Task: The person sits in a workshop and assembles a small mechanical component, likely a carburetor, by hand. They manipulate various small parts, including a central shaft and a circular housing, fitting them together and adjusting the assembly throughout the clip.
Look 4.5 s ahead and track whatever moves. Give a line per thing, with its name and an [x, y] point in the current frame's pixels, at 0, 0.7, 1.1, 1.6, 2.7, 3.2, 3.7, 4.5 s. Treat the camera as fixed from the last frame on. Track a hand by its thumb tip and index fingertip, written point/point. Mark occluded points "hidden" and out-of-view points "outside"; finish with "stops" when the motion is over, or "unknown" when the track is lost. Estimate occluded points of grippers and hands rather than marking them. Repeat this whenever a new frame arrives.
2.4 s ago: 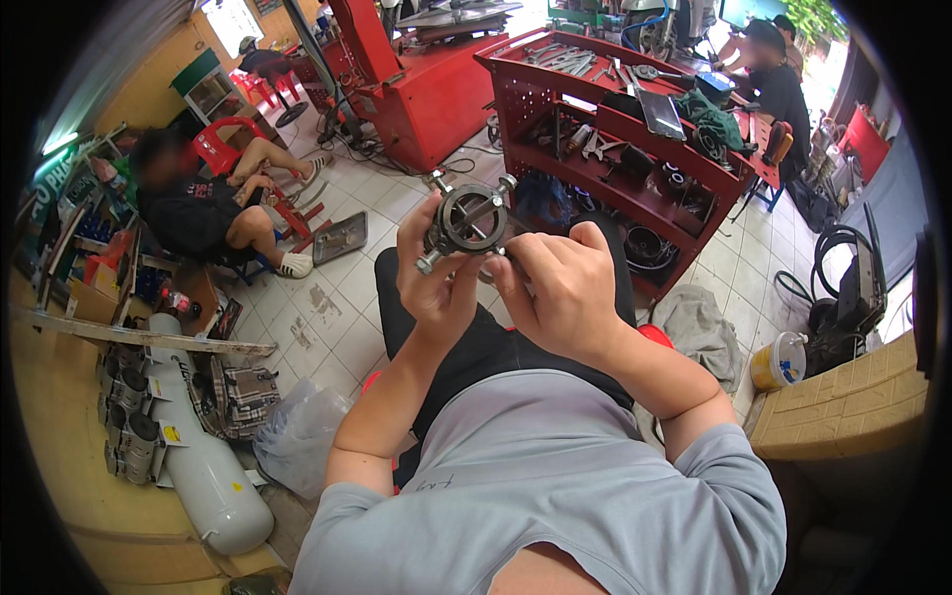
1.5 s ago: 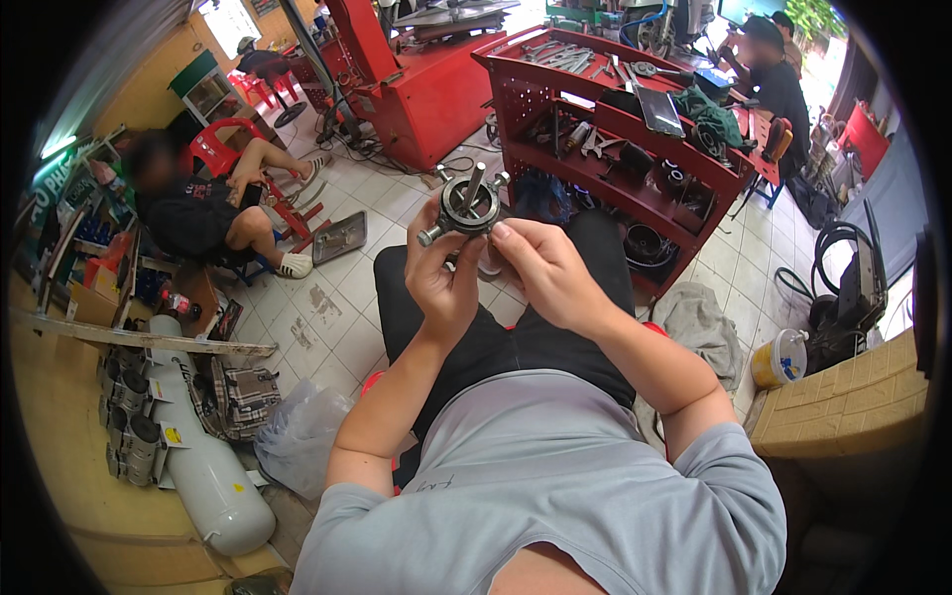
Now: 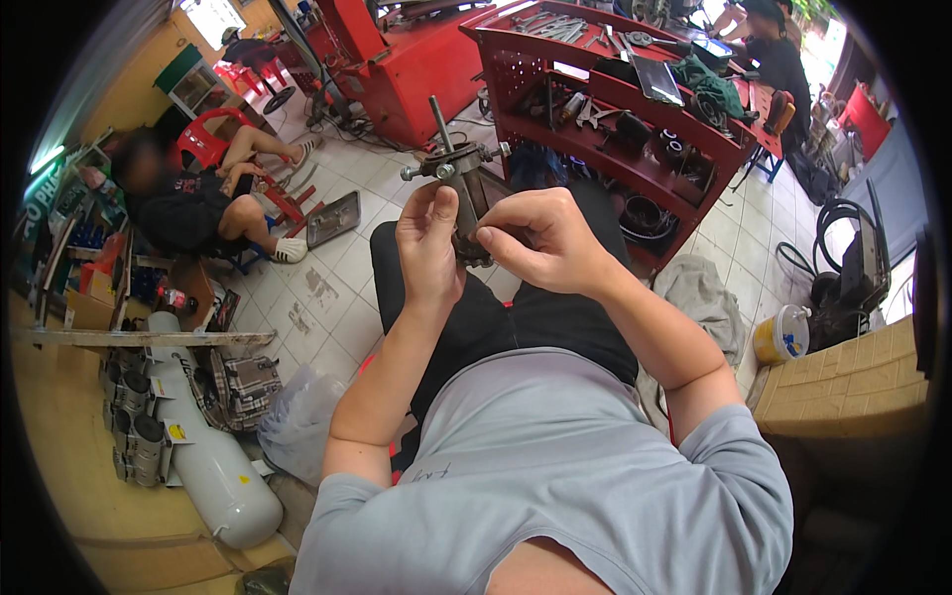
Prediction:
cylindrical metal puller assembly with threaded shaft and side bolts: [466, 201] [474, 210] [491, 214] [491, 204] [492, 208] [485, 182] [493, 176] [493, 211]
left hand: [439, 194]/[445, 186] [427, 186]/[459, 184] [449, 192]/[469, 177] [454, 186]/[461, 183] [445, 186]/[445, 185] [450, 157]/[461, 158] [464, 156]/[475, 160] [508, 206]/[507, 213]
right hand: [486, 235]/[460, 196] [492, 176]/[487, 141] [511, 179]/[493, 138] [504, 181]/[497, 127] [498, 194]/[492, 134] [481, 159]/[482, 121] [487, 152]/[493, 127] [535, 196]/[537, 192]

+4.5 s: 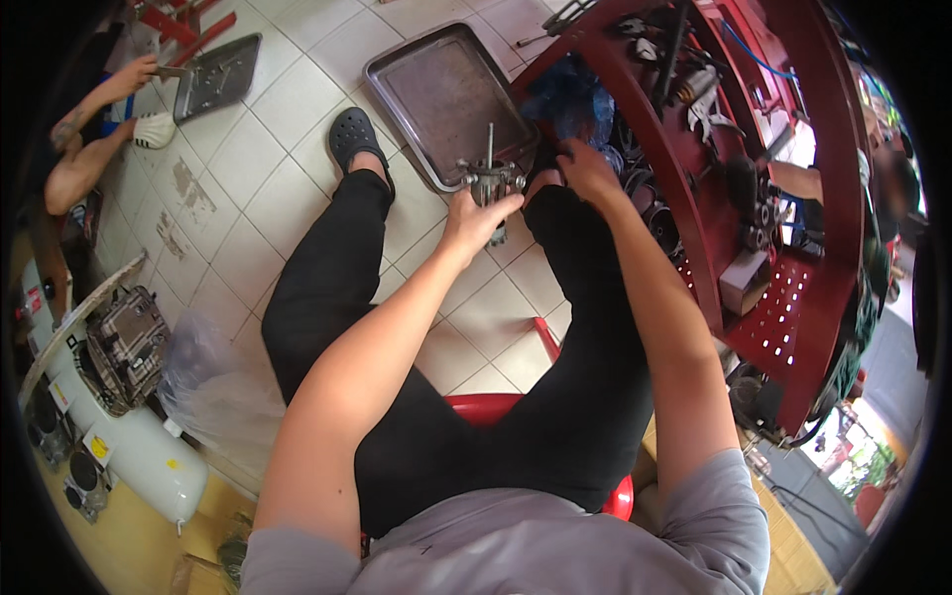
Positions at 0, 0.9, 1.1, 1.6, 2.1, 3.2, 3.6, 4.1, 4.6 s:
cylindrical metal puller assembly with threaded shaft and side bolts: [491, 189] [469, 201] [470, 188] [515, 181] [567, 500] outside outside [530, 592] outside
small metal nut: hidden hidden hidden [576, 144] hidden outside outside outside outside
left hand: [521, 199]/[513, 201] [490, 207]/[486, 205] [491, 197]/[484, 200] [546, 209]/[542, 194] [574, 509]/[576, 494] [550, 586]/outside [548, 586]/outside [553, 580]/[549, 590] [557, 594]/outside
right hand: [558, 156]/[562, 143] [467, 181]/[467, 175] [478, 156]/[483, 148] [595, 138]/[572, 120] outside outside outside outside outside

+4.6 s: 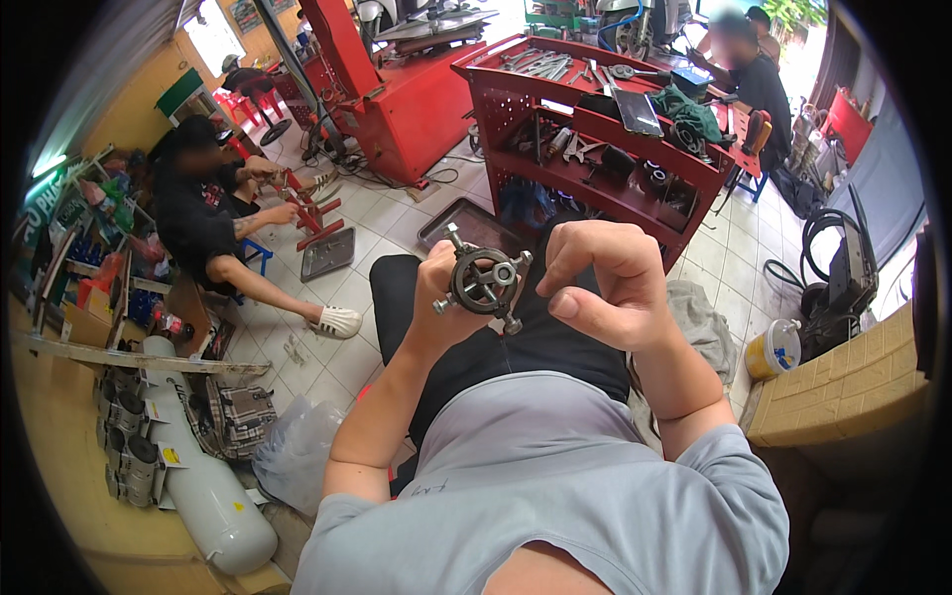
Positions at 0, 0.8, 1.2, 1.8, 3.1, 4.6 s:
cylindrical metal puller assembly with threaded shaft and side bolts: [482, 280] [463, 271] stops
small metal nut: [504, 274] [476, 255] [477, 254] [471, 246] stops
left hand: [516, 286]/[503, 271] [495, 267]/[482, 259] [502, 274]/[486, 271] [498, 271]/[482, 262] [493, 274]/[478, 262] [505, 280]/[490, 262]
right hand: [545, 322]/[516, 247] [614, 425]/[552, 395] [578, 382]/[555, 270] [561, 322]/[534, 249] [550, 309]/[546, 255] [544, 278]/[530, 231]

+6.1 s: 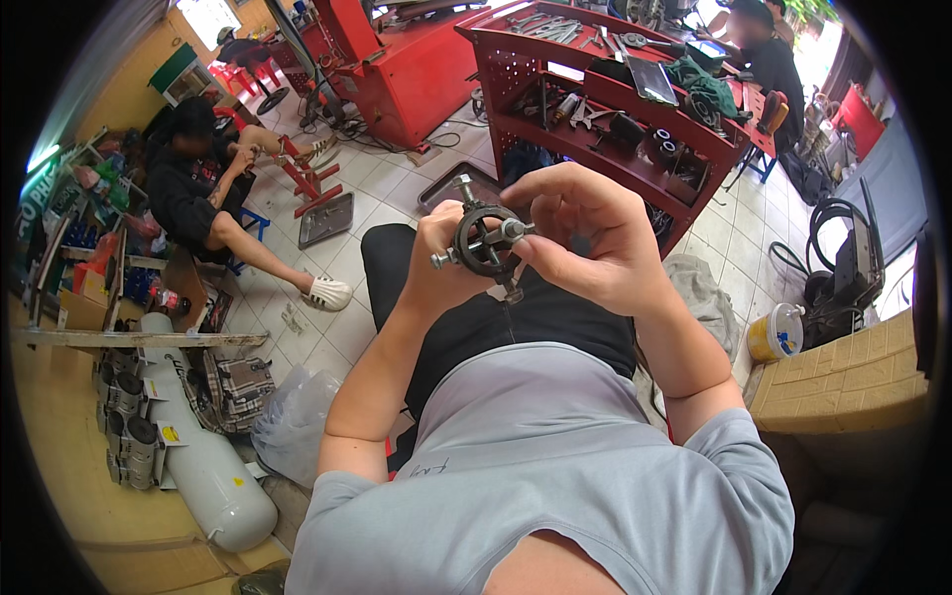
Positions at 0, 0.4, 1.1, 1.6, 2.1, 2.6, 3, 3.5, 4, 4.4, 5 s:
cylindrical metal puller assembly with threaded shaft and side bolts: [488, 242] [491, 254] [527, 245] [545, 235] [543, 248] [541, 244] [547, 244] [540, 239] stops
small metal nut: [512, 231] [522, 251] [535, 200] [545, 183] [545, 195] [544, 196] hidden hidden hidden hidden hidden
left hand: [514, 260]/[506, 231] [519, 267]/[503, 245] [540, 308]/[548, 242] [486, 237]/[505, 180] [410, 196]/[416, 219] [493, 239]/[503, 189] [472, 223]/[479, 230] [471, 217]/[486, 186] [456, 236]/[460, 251] [465, 222]/[456, 205] [483, 223]/[483, 221]
right hand: [522, 247]/[505, 207] [528, 267]/[506, 228] [523, 217]/[535, 200] [531, 198]/[545, 185] [526, 214]/[549, 199] [528, 213]/[547, 198] [528, 206]/[549, 194] [526, 213]/[545, 196] [529, 209]/[545, 195] [527, 214]/[546, 198] [528, 203]/[551, 191]

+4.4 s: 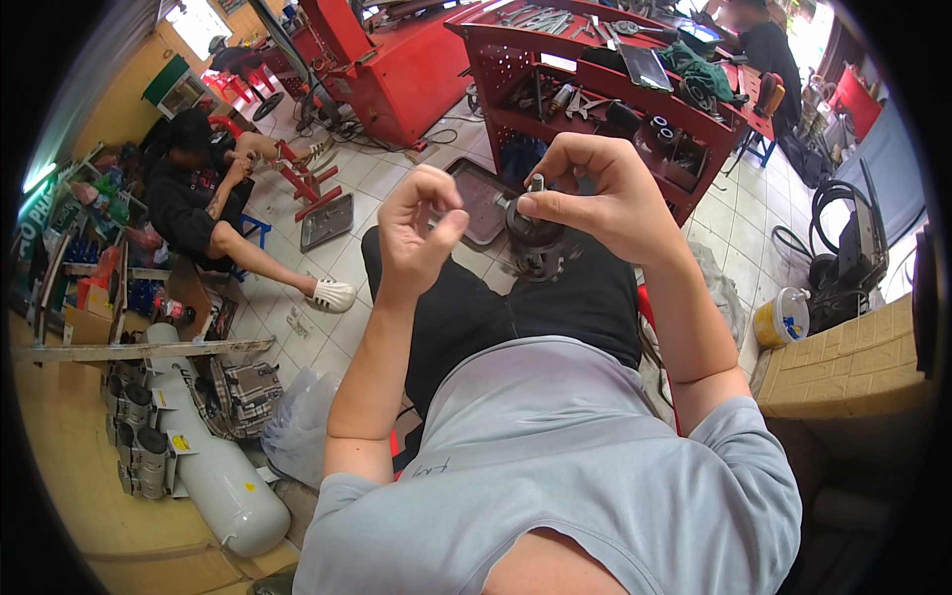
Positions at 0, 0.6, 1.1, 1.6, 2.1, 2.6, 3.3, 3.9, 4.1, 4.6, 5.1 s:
left hand: [460, 219]/[449, 202] [478, 219]/[478, 216] [474, 227]/[474, 189] [431, 230]/[442, 252] [482, 234]/[482, 173] [441, 232]/[455, 248] [492, 228]/[486, 200] [491, 239]/[484, 174] [499, 252]/[499, 174] [394, 213]/[447, 227] [462, 218]/[461, 188]

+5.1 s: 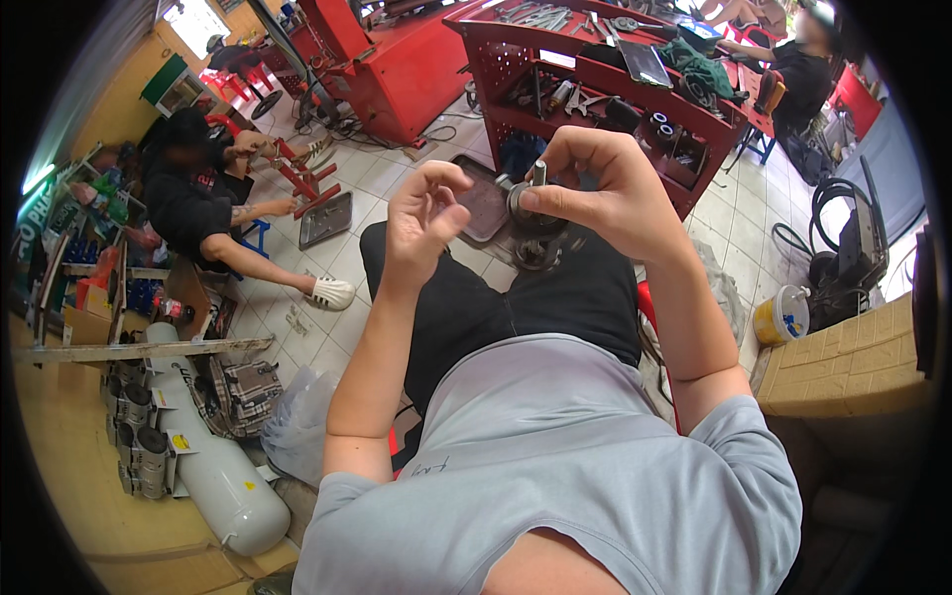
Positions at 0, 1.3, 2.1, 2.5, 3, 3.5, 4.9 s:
left hand: [460, 216]/[459, 185] [377, 193]/[403, 224] [365, 222]/[410, 246] [489, 242]/[484, 164] [493, 245]/[502, 188] [423, 204]/[425, 243] [503, 254]/[491, 172]

